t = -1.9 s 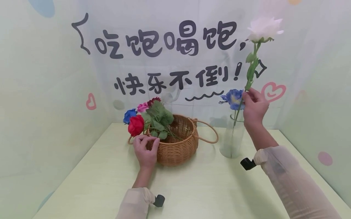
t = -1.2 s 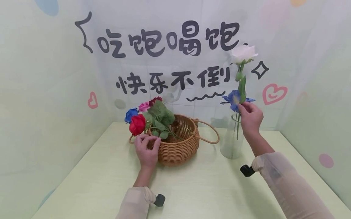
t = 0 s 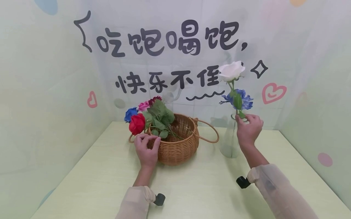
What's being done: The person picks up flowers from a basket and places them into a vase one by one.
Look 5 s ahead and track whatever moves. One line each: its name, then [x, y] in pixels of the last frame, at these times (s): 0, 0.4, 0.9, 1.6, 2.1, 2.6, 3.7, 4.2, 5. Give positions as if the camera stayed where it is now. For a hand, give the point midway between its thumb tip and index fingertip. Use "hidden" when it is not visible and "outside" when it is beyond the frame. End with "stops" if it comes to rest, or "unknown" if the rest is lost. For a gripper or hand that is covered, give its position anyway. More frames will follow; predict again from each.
white rose: [232, 81] [232, 83] [225, 91] stops
right hand: [234, 116] [235, 117] [236, 118] [233, 128] [222, 126] [206, 120] [182, 116] [174, 116] [166, 122]

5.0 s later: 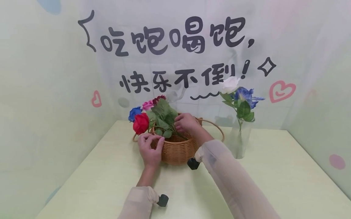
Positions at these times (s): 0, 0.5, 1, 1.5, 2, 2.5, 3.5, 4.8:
dark red gerbera flower: [160, 102] [160, 102] [160, 102] [160, 102] [160, 102] [162, 103] [168, 91] [195, 72]
right hand: [170, 122] [169, 126] [169, 127] [169, 127] [169, 129] [169, 130] [170, 119] [186, 106]

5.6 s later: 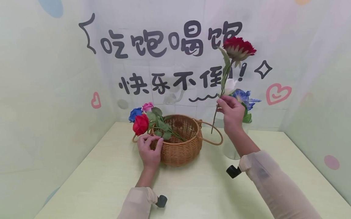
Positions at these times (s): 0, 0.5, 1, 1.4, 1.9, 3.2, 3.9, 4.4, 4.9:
dark red gerbera flower: [232, 63] [249, 55] [258, 55] [265, 58] [272, 60] [242, 80] [240, 85] [235, 90] [227, 97]
right hand: [214, 98] [228, 93] [236, 93] [243, 93] [247, 93] [236, 109] [236, 114] [235, 117] [234, 118]

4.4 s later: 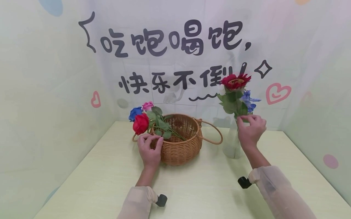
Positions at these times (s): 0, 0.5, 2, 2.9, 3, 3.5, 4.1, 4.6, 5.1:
dark red gerbera flower: [235, 89] [227, 96] stops
right hand: [235, 117] [234, 118] [219, 127] [201, 124] [199, 124] [189, 121] [176, 121] [169, 122] [162, 122]

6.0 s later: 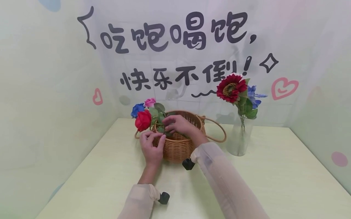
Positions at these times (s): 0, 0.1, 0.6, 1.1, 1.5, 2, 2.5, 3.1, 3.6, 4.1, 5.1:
red rose: [144, 122] [144, 122] [147, 121] [156, 113] [161, 108] [170, 100] [175, 96] [181, 88] [194, 81] [219, 77] [259, 81]
right hand: [159, 125] [159, 126] [160, 125] [164, 118] [166, 114] [169, 109] [173, 103] [178, 98] [188, 91] [207, 88] [240, 93]

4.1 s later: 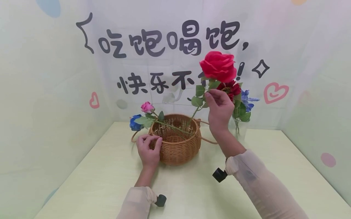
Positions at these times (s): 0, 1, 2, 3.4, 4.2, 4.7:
red rose: [213, 81] [250, 85] [290, 90] [307, 78] [274, 86] [265, 91]
right hand: [202, 92] [233, 96] [268, 100] [284, 88] [259, 97] [253, 102]

